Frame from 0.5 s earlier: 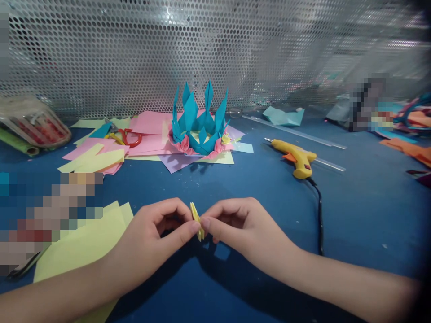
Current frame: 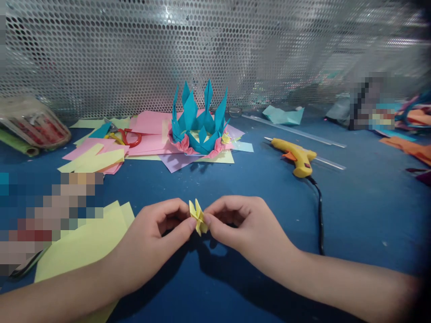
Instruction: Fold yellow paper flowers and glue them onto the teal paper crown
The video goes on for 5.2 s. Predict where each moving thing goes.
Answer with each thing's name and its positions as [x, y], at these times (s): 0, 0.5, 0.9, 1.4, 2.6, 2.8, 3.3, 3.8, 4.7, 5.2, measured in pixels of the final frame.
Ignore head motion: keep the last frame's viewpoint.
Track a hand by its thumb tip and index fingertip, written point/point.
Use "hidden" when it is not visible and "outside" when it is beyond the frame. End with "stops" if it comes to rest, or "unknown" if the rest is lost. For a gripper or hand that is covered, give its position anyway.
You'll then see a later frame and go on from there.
small folded yellow paper flower: [198, 218] [197, 226] [195, 224] [197, 222] [195, 215] [193, 218] [197, 218] [196, 225] [203, 235] [200, 224]
left hand: [196, 219]/[191, 233] [193, 227]/[191, 240] [192, 236]/[188, 243] [200, 228]/[186, 244] [201, 221]/[195, 219] [198, 233]/[192, 227] [203, 220]/[191, 224] [203, 230]/[186, 236] [204, 244]/[196, 242] [198, 230]/[188, 229]
right hand: [201, 225]/[201, 230] [201, 234]/[201, 236] [201, 232]/[201, 240] [199, 223]/[204, 232] [200, 215]/[200, 225] [198, 219]/[197, 229] [199, 217]/[197, 227] [199, 227]/[201, 233] [198, 241]/[203, 219] [201, 230]/[205, 223]

